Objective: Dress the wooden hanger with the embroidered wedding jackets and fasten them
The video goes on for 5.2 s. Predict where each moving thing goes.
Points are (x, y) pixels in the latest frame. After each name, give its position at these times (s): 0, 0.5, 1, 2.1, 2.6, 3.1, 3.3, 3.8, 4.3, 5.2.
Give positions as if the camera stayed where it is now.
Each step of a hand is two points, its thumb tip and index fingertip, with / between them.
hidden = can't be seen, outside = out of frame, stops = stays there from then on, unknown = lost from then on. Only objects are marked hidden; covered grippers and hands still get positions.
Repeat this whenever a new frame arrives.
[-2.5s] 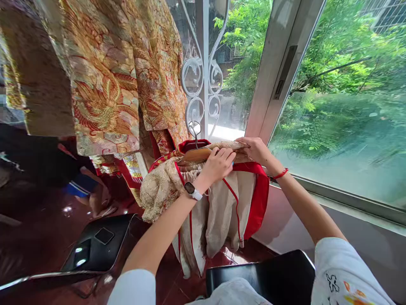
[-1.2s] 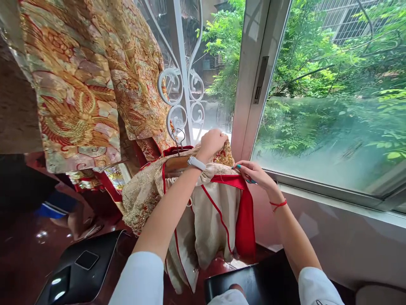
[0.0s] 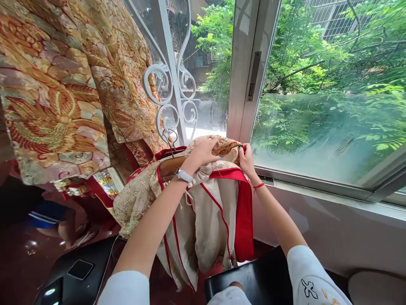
gold embroidered jacket with red trim: (174, 174) (176, 173) (183, 176) (190, 188) (185, 187) (184, 181) (181, 182) (179, 190) (184, 191) (182, 195)
left hand: (219, 157)/(219, 148) (208, 154)/(218, 153) (214, 142)/(221, 145) unknown
right hand: (240, 147)/(241, 149) (249, 159)/(242, 146) (257, 162)/(256, 156) (229, 229)/(221, 220) (199, 198)/(198, 187) (225, 151)/(218, 147) (223, 163)/(217, 156) (227, 157)/(225, 157) (225, 164)/(224, 166) (228, 204)/(234, 196)

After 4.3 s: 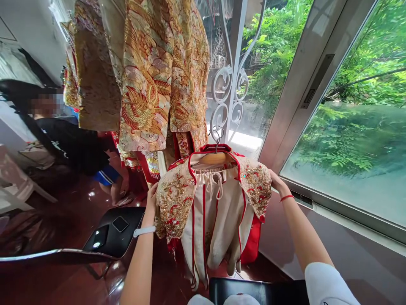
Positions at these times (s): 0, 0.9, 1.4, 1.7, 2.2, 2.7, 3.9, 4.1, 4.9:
gold embroidered jacket with red trim: (213, 186) (209, 189) (209, 199) (211, 197) (213, 195) (216, 193) (214, 196) stops
left hand: (162, 187)/(166, 188) (178, 223)/(167, 217) (203, 238)/(202, 230) (214, 225)/(213, 217) (200, 232)/(193, 223) (179, 233)/(174, 229) (211, 236)/(214, 227) (208, 233)/(209, 225) (173, 210)/(172, 206)
right hand: (258, 171)/(256, 173) (253, 213)/(261, 206) (234, 229)/(231, 231) (228, 222)/(226, 225) (234, 223)/(237, 223) (250, 230)/(250, 229) (227, 231)/(225, 236) (229, 227)/(227, 231) (258, 193)/(258, 186)

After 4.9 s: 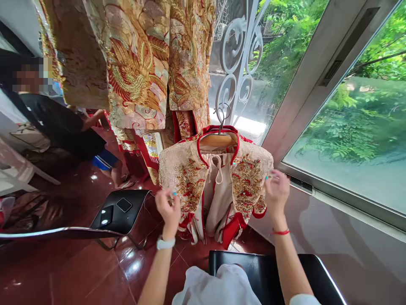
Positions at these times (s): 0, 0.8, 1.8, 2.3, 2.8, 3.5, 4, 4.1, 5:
gold embroidered jacket with red trim: (216, 178) (212, 177) (212, 186) (211, 178) (211, 180) (216, 181) (211, 177) (211, 178) (214, 179)
right hand: (263, 178)/(263, 171) (266, 149)/(264, 154) (228, 217)/(226, 218) (228, 206)/(226, 207) (236, 181)/(243, 181) (232, 182)/(232, 184) (242, 181)/(242, 180) (248, 173)/(250, 170) (231, 175)/(231, 179)

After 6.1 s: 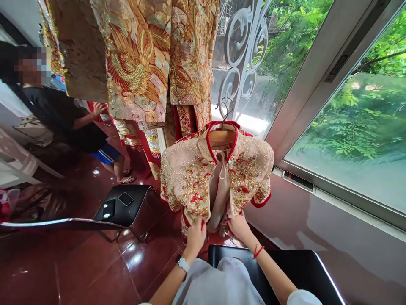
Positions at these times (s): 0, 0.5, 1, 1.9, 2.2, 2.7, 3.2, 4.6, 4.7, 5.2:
left hand: (201, 226)/(203, 219) (217, 223)/(222, 213) (222, 221)/(221, 216) (216, 209)/(214, 219) (220, 208)/(218, 217) (217, 207)/(216, 216) (219, 207)/(220, 213) (219, 212)/(223, 209) (218, 210)/(223, 209) (212, 210)/(209, 220)
right hand: (230, 220)/(228, 222) (228, 224)/(226, 225) (223, 226)/(219, 225) (269, 149)/(266, 150) (275, 147)/(270, 147) (261, 144)/(256, 147) (243, 171)/(243, 170) (227, 209)/(227, 217) (222, 207)/(223, 216) (224, 221)/(225, 222)

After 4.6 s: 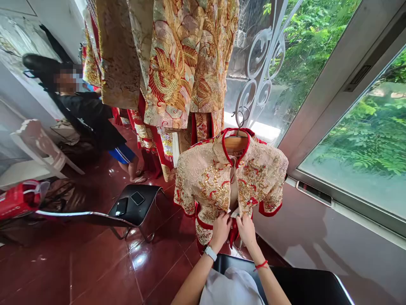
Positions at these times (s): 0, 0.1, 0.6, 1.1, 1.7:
left hand: (230, 218)/(233, 215) (229, 216)/(233, 215) (223, 215)/(220, 225) (222, 217)/(223, 221) (200, 225)/(197, 226)
right hand: (239, 215)/(238, 223) (233, 212)/(235, 222) (234, 228)/(236, 229) (232, 234)/(233, 226) (239, 249)/(240, 234)

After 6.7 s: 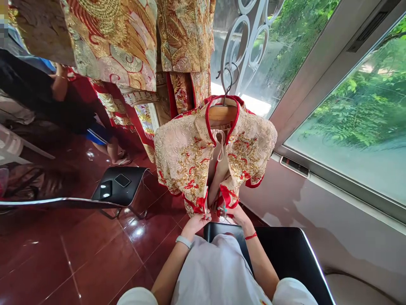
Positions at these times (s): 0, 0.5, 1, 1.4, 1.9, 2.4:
left hand: (208, 214)/(204, 213) (209, 211)/(207, 212) (213, 209)/(212, 208) (215, 209)/(213, 204) stops

